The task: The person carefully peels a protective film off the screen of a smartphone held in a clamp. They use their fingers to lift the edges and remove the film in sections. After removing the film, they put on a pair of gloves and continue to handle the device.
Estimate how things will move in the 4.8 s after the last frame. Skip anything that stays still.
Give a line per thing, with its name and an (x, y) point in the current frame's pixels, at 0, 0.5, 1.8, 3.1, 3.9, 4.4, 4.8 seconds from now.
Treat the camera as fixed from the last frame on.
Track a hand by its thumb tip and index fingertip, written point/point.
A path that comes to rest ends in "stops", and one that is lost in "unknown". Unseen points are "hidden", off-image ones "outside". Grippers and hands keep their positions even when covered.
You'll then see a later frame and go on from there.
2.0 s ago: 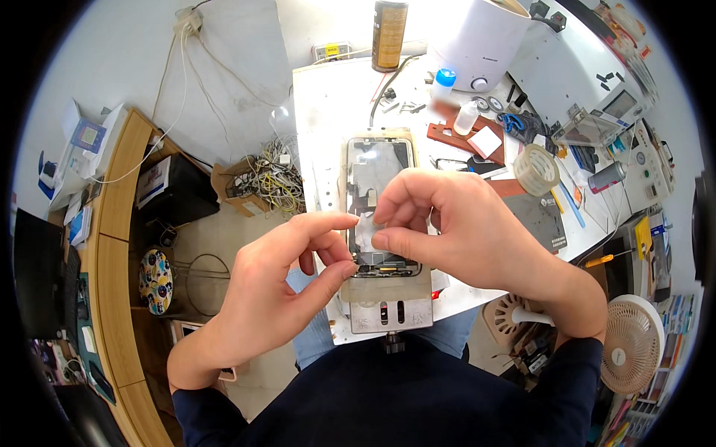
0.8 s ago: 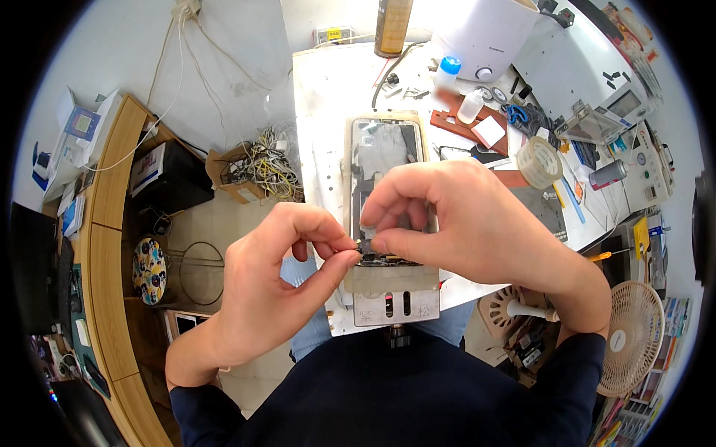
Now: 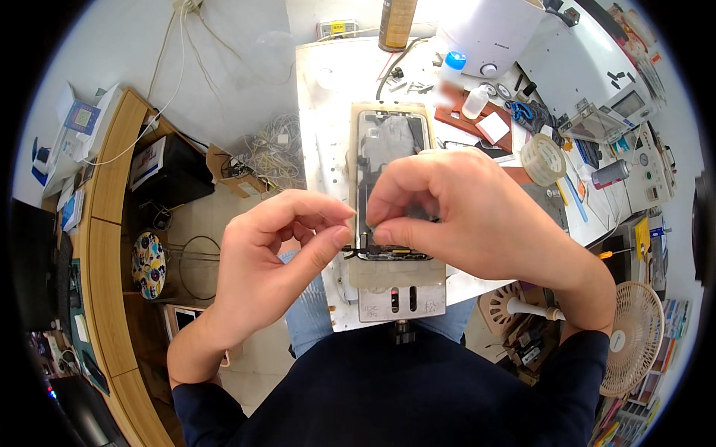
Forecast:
clear thin plastic sheet: (289, 162) (296, 158) (265, 153) (258, 151) (253, 147) (262, 144) (259, 154)
small translucent squeeze bottle with white nozzle: (475, 103) (475, 103) (475, 103) (475, 103) (474, 102) (474, 102) (499, 130)
left hand: (342, 233)/(345, 214) (342, 233)/(342, 217) (340, 238)/(336, 231) (335, 239)/(331, 233) (341, 230)/(343, 220) (343, 226)/(347, 217) (340, 231)/(342, 222)
right hand: (390, 229)/(389, 214) (392, 227)/(387, 218) (386, 232)/(388, 220) (383, 231)/(382, 217) (417, 169)/(418, 134) (461, 112)/(489, 89) (487, 145)/(497, 101)

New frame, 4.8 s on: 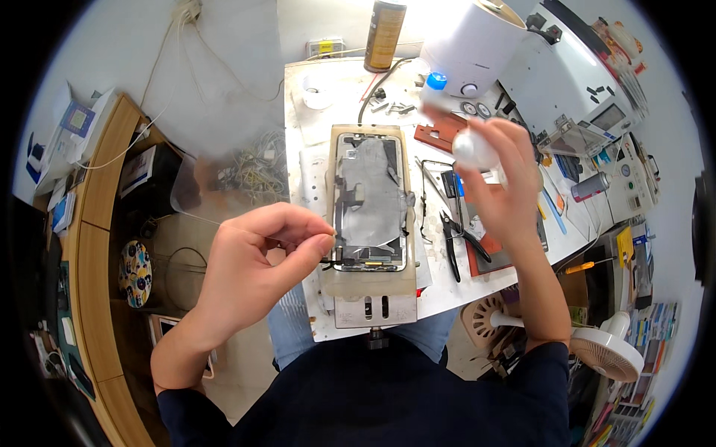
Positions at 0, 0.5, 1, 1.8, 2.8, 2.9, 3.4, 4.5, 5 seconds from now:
small translucent squeeze bottle with white nozzle: (473, 150) (423, 235) (421, 236) (418, 237) (465, 119) (452, 118) stops
right hand: (462, 163)/(472, 122) (439, 234)/(420, 215) (440, 242)/(415, 222) (439, 243)/(416, 224) (458, 124)/(476, 110) (445, 123)/(465, 107) (377, 203)/(376, 166) (364, 247)/(361, 226) (365, 248)/(360, 225)

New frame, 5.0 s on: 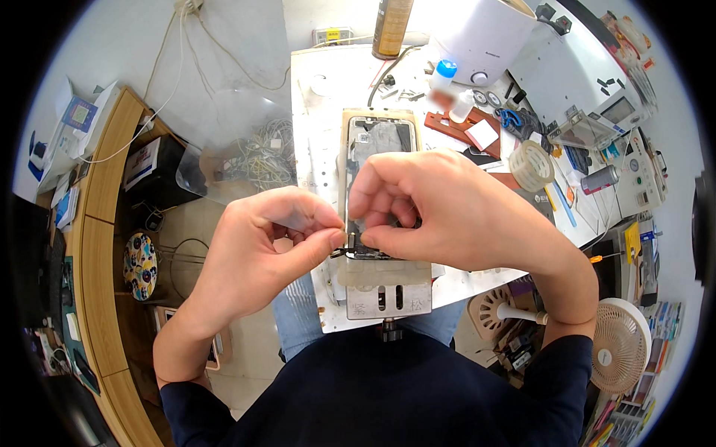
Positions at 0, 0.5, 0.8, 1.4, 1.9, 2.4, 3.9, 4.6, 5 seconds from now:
clear thin plastic sheet: (257, 156) (259, 156) (260, 155) (258, 153) (252, 161) (250, 162) (307, 129) stops
left hand: (333, 241)/(332, 229) (334, 242)/(333, 230) (335, 242)/(333, 230) (338, 242)/(336, 230) (336, 242)/(335, 230) (337, 241)/(335, 230) (369, 228)/(362, 212) (365, 229)/(361, 213) (366, 235)/(358, 216)

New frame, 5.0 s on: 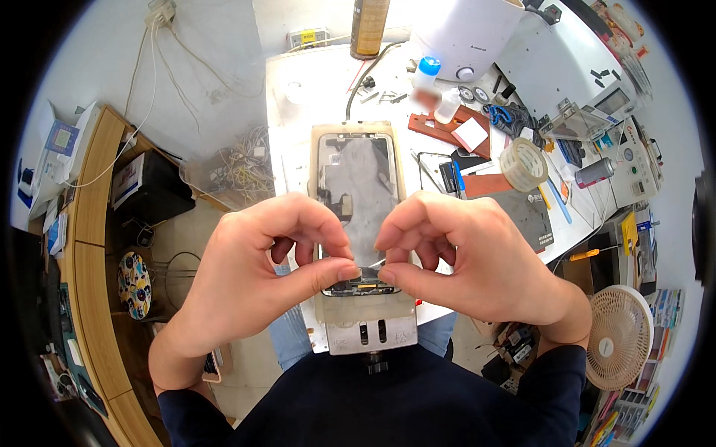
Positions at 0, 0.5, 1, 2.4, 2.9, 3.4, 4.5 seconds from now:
clear thin plastic sheet: (274, 156) (273, 170) (269, 183) (291, 179) stops
small translucent squeeze bottle with white nozzle: (447, 106) (447, 106) (447, 106) (464, 270) (437, 271) (505, 133) (454, 120)
right hand: (393, 273)/(393, 247) (386, 274)/(385, 249) (386, 275)/(384, 247) (472, 261)/(471, 240) (449, 271)/(432, 258) (494, 140)/(504, 114) (390, 271)/(382, 253)

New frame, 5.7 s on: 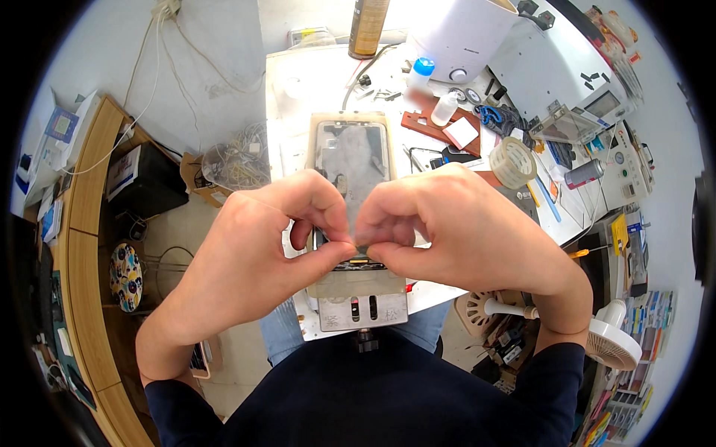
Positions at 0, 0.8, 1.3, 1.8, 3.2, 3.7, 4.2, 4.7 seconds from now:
clear thin plastic sheet: (293, 160) (292, 159) (290, 160) (285, 156) (291, 152) (308, 144) stops
left hand: (345, 250)/(332, 230) (335, 250)/(324, 227) (331, 249)/(321, 228) (330, 253)/(321, 226) (340, 256)/(334, 229) (334, 249)/(328, 225) stops
right hand: (387, 249)/(386, 239) (380, 245)/(378, 239) (375, 247)/(369, 233) (371, 246)/(365, 231) (383, 243)/(377, 241) (379, 237)/(371, 233) (373, 243)/(372, 237) (370, 243)/(371, 236)

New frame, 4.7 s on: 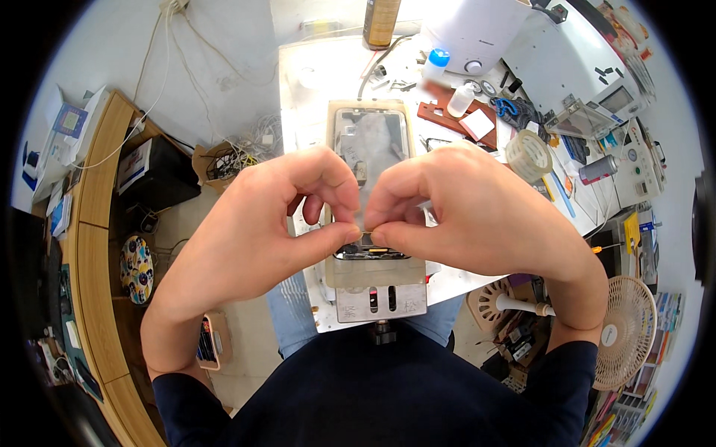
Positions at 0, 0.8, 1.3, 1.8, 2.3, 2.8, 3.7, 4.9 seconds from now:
clear thin plastic sheet: (330, 129) (276, 132) (274, 126) (257, 128) (256, 131) (255, 137) (255, 137) (261, 141)
left hand: (350, 236)/(345, 211) (329, 249)/(327, 230) (323, 251)/(320, 233) (335, 231)/(329, 224) (332, 230)/(325, 224) (332, 232)/(325, 226) (329, 231)/(323, 228) (338, 235)/(330, 231)

